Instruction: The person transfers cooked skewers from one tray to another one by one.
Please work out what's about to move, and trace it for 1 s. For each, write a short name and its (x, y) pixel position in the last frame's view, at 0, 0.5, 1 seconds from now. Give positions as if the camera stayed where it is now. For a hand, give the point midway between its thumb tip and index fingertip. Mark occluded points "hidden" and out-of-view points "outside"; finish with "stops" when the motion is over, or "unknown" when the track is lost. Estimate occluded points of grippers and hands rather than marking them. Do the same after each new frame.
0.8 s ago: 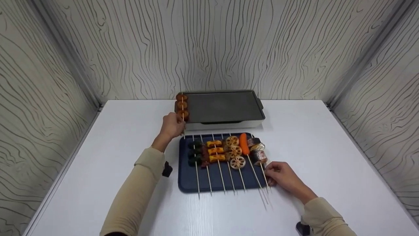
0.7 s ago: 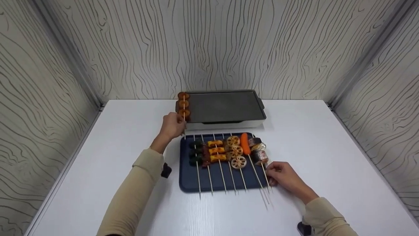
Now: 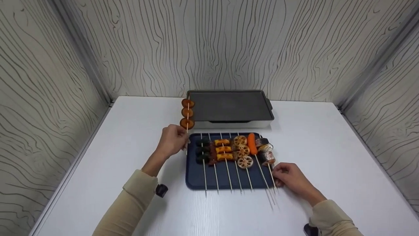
skewer of three brown round slices: (188, 118) (187, 142) hidden
left hand: (195, 142) (194, 167) unknown

